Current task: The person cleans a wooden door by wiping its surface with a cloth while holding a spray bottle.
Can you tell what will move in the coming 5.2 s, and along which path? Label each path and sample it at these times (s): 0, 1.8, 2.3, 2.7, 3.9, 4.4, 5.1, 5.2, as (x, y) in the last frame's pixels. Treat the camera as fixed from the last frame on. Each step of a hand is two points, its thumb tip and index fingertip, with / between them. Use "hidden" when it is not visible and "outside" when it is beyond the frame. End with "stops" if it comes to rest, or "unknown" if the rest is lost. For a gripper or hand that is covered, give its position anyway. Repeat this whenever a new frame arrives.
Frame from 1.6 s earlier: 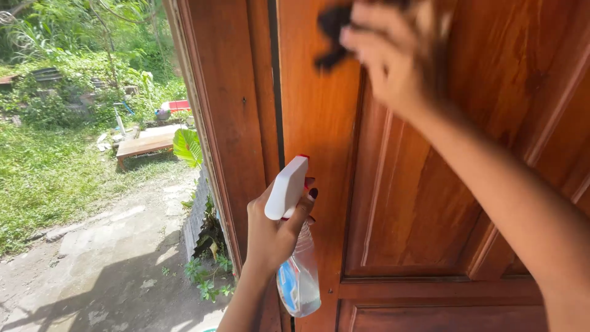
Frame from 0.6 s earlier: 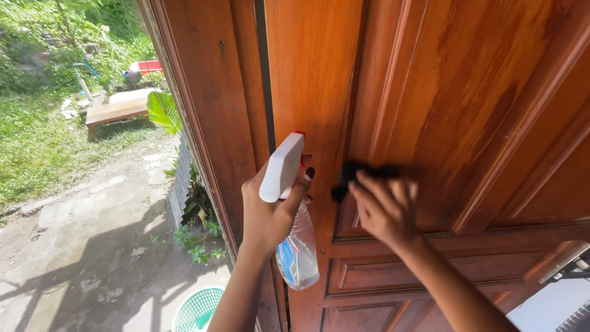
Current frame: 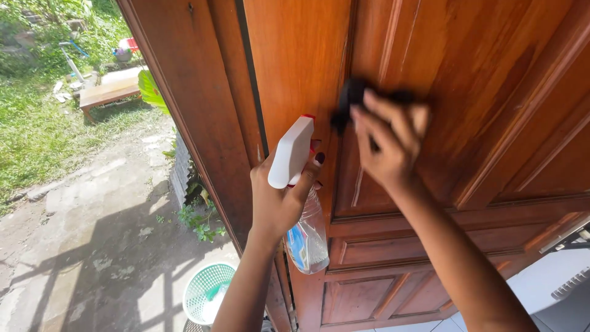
clear spray bottle with white and red trigger: (301, 198) (274, 219) (261, 225) (263, 219) (323, 214) (343, 200) (436, 188) (442, 184)
black cloth: (355, 100) hidden (284, 178) (293, 186) outside (460, 25) (425, 199) (431, 191)
left hand: (317, 159)/(313, 142) (281, 184)/(275, 161) (269, 187)/(260, 162) (269, 181)/(260, 166) (339, 171)/(330, 157) (365, 157)/(353, 140) (453, 141)/(421, 99) (462, 134)/(440, 97)

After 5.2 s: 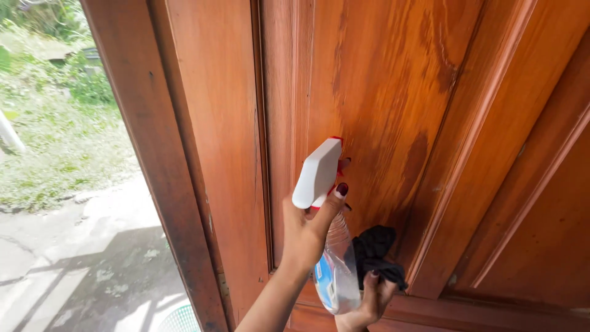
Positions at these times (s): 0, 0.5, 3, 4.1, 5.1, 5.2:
clear spray bottle with white and red trigger: (330, 228) (353, 170) (371, 217) (318, 230) (297, 239) (303, 247)
black cloth: (376, 255) (417, 202) (486, 17) (391, 149) (334, 240) (344, 230)
left hand: (344, 189)/(341, 161) (379, 147)/(381, 117) (391, 191)/(386, 157) (341, 212)/(337, 181) (315, 226)/(313, 202) (324, 232)/(320, 202)
right hand: (367, 277)/(376, 263) (414, 210)/(418, 197) (499, 7)/outside (408, 154)/(400, 144) (333, 254)/(325, 244) (351, 235)/(344, 231)

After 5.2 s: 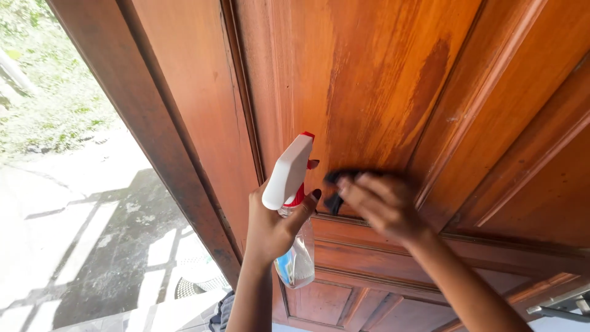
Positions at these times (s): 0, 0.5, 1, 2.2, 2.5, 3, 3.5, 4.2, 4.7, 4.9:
clear spray bottle with white and red trigger: (292, 212) (300, 197) (307, 191) (291, 218) (292, 218) (272, 218) (238, 220) (251, 217) stops
black cloth: (339, 186) (364, 195) (420, 51) (353, 213) (371, 214) (350, 203) (317, 191) (342, 83) (347, 109) (332, 62)
left hand: (314, 196)/(310, 164) (319, 184)/(315, 157) (323, 178)/(320, 148) (305, 215)/(297, 192) (307, 215)/(301, 198) (289, 214)/(284, 187) (249, 213)/(247, 207) (260, 206)/(259, 177) (263, 215)/(261, 189) (265, 212)/(262, 183)
right hand: (347, 190)/(339, 188) (361, 205)/(355, 200) (418, 76)/(412, 73) (355, 217)/(349, 217) (373, 228)/(372, 224) (358, 205)/(353, 200) (323, 192)/(321, 189) (353, 91)/(351, 82) (363, 112)/(359, 118) (326, 101)/(342, 69)

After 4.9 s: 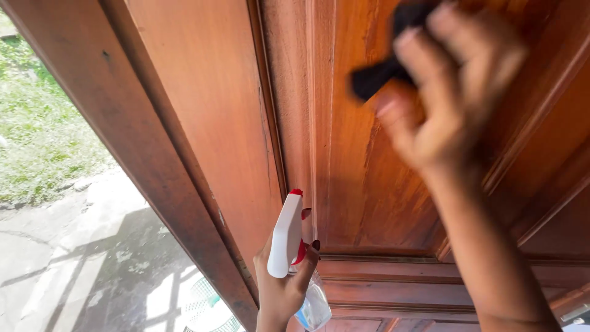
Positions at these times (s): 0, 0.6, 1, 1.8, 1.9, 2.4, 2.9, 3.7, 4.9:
clear spray bottle with white and red trigger: (299, 261) (306, 262) (300, 252) (315, 235) (317, 234) (349, 214) (346, 196) (361, 218) (312, 209)
black cloth: (398, 53) (394, 39) (359, 161) (364, 13) (324, 123) (496, 41) (498, 78) (433, 159) outside
left hand: (311, 249)/(303, 213) (319, 250)/(312, 217) (312, 239)/(303, 204) (331, 224)/(324, 194) (333, 221)/(330, 202) (369, 197)/(363, 167) (368, 181)/(360, 148) (381, 209)/(376, 179) (328, 193)/(320, 156)
right hand: (390, 104)/(414, 61) (405, 69)/(378, 65) (366, 165)/(362, 171) (402, 52)/(387, 35) (336, 140)/(328, 133) (509, 56)/(490, 47) (510, 108)/(506, 102) (444, 181)/(427, 174) outside

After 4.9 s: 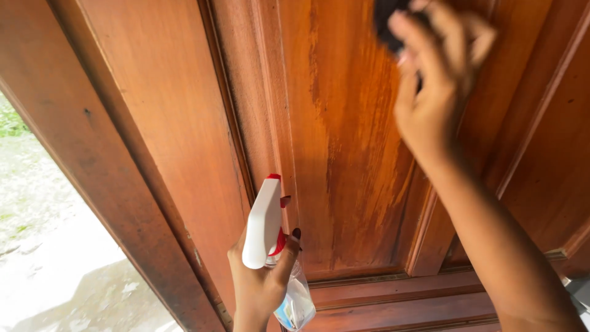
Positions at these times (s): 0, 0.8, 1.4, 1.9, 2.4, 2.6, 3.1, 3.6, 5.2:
clear spray bottle with white and red trigger: (280, 254) (213, 280) (189, 286) (167, 302) (171, 298) (164, 297) (227, 253) (325, 247) (472, 211)
black cloth: (393, 22) (260, 214) (270, 231) (180, 223) (202, 243) (210, 251) (297, 127) (486, 15) hidden
left hand: (294, 237)/(283, 203) (227, 259)/(216, 227) (205, 263)/(192, 233) (181, 275)/(168, 250) (183, 273)/(171, 248) (184, 276)/(170, 253) (240, 227)/(228, 194) (348, 226)/(341, 192) (481, 175)/(464, 148)
right hand: (406, 59)/(390, 40) (273, 216)/(265, 212) (282, 221)/(267, 228) (199, 219)/(190, 214) unknown

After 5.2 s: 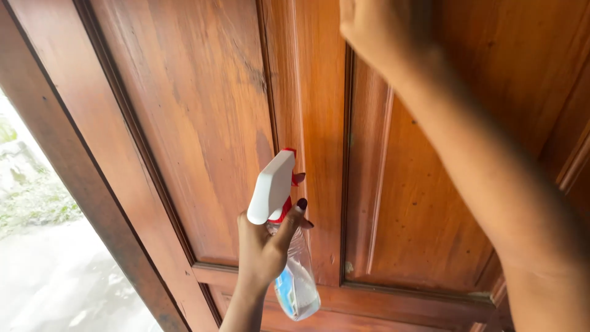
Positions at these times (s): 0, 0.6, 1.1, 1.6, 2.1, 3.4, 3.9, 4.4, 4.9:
clear spray bottle with white and red trigger: (285, 234) (277, 237) (279, 236) (303, 209) (372, 193) (336, 233) (325, 239) (334, 244) (346, 259)
black cloth: hidden (321, 64) (317, 217) (340, 267) (444, 218) (372, 138) (364, 166) (363, 141) (409, 168)
left hand: (300, 207)/(300, 183) (293, 210)/(289, 183) (294, 211)/(294, 188) (330, 184)/(326, 157) (392, 162)/(383, 120) (360, 205)/(352, 189) (343, 215)/(338, 185) (349, 226)/(344, 198) (363, 240)/(359, 219)
right hand: (343, 1)/(344, 19) (336, 89)/(327, 85) (336, 244)/(320, 223) (350, 281)/(340, 272) (443, 232)/(434, 221) (377, 156)/(373, 149) (379, 191)/(368, 175) (376, 170)/(374, 157) (425, 184)/(417, 179)

